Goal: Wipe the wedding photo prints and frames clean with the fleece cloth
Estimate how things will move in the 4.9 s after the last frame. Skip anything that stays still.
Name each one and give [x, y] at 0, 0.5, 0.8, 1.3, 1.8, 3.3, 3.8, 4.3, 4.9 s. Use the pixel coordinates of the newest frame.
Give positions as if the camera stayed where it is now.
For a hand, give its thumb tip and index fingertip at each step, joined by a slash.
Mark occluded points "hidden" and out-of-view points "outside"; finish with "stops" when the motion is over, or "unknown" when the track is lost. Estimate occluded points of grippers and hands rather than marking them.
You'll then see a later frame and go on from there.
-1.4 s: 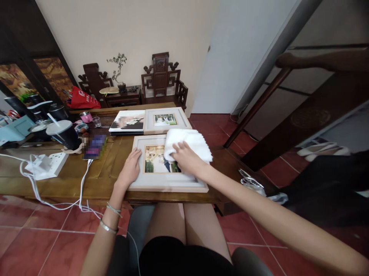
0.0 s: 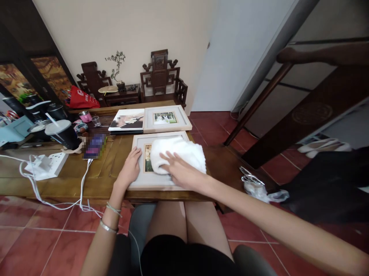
white fleece cloth: [178, 156] [178, 160] [170, 164] [158, 147] [192, 168] [161, 135] [202, 151] [184, 127] [187, 169]
left hand: [137, 160]/[144, 152] [137, 160]/[144, 151] [140, 157]/[144, 150] [137, 153]/[136, 140] [141, 155]/[144, 150] stops
right hand: [177, 172]/[160, 166] [175, 176]/[159, 176] [171, 181]/[154, 180] [145, 161]/[140, 158] [191, 188]/[178, 194] [150, 147]/[148, 141] [206, 164]/[195, 174] [186, 143]/[172, 142] [192, 189]/[174, 188]

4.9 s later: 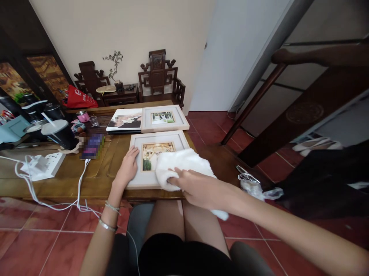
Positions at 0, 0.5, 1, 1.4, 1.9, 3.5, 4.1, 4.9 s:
white fleece cloth: [183, 168] [174, 139] [172, 160] [166, 138] [168, 167] hidden [180, 130] [192, 137]
right hand: [189, 188]/[172, 186] [170, 153]/[160, 150] [174, 176]/[157, 175] [162, 154]/[151, 151] [170, 182]/[156, 187] unknown

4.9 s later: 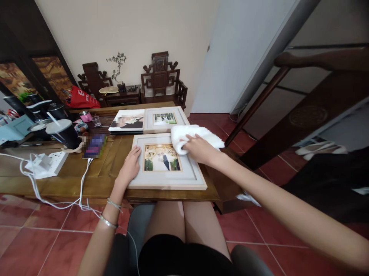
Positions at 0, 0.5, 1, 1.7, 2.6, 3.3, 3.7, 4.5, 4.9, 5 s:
white fleece cloth: [194, 138] [196, 151] [198, 166] [180, 144] [177, 145] [170, 137] [172, 168] [160, 150] [188, 167] [192, 166]
left hand: [136, 159]/[144, 149] [136, 160]/[143, 150] [136, 159]/[144, 149] [136, 159]/[144, 150] [136, 159]/[144, 150] [137, 159]/[145, 149] [136, 159]/[144, 150] [139, 152]/[138, 141] [141, 155]/[143, 150] [140, 155]/[143, 150]
right hand: [192, 148]/[186, 154] [194, 156]/[183, 159] [210, 178]/[197, 185] [177, 158]/[167, 157] [172, 158]/[161, 154] [164, 151]/[154, 147] [170, 184]/[155, 184] [146, 165]/[139, 161] [188, 184]/[175, 188] [190, 184]/[177, 188]

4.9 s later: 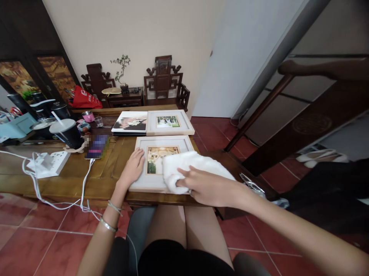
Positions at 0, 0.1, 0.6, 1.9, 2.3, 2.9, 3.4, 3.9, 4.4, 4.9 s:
white fleece cloth: [193, 171] [198, 171] [197, 172] [198, 136] [207, 172] [184, 141] [186, 171] [180, 142] [182, 167] [178, 148]
right hand: [193, 189]/[179, 192] [195, 189]/[182, 192] [192, 191]/[179, 191] [193, 143]/[184, 146] [219, 187]/[208, 196] [180, 154]/[171, 151] [184, 189]/[170, 186] [174, 157]/[163, 153] [182, 181]/[166, 179] [174, 161]/[161, 158]

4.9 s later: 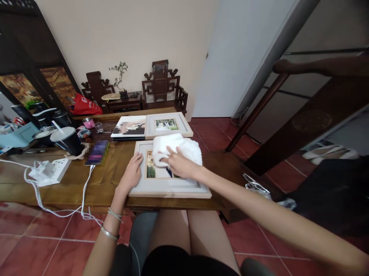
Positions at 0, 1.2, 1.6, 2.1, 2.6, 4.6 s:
white fleece cloth: [176, 151] [167, 173] [195, 176] [200, 175] [189, 142] [198, 172]
right hand: [173, 165]/[160, 162] [166, 188]/[153, 193] [193, 192]/[179, 196] [203, 196]/[184, 196] [186, 155]/[176, 151] [201, 187]/[187, 190]

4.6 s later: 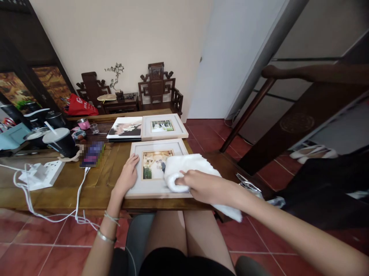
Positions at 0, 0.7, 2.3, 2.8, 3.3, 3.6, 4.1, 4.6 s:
white fleece cloth: [193, 172] [184, 173] [156, 169] [166, 175] [178, 182] [200, 178] [193, 179] [185, 145]
left hand: [134, 167]/[141, 158] [135, 165]/[141, 157] [133, 157]/[139, 151] [134, 162]/[142, 153] [135, 163]/[143, 155] [136, 164]/[143, 156] [141, 163]/[142, 156] [140, 161]/[143, 157]
right hand: [196, 188]/[182, 191] [183, 190]/[171, 191] [150, 187]/[140, 188] unknown

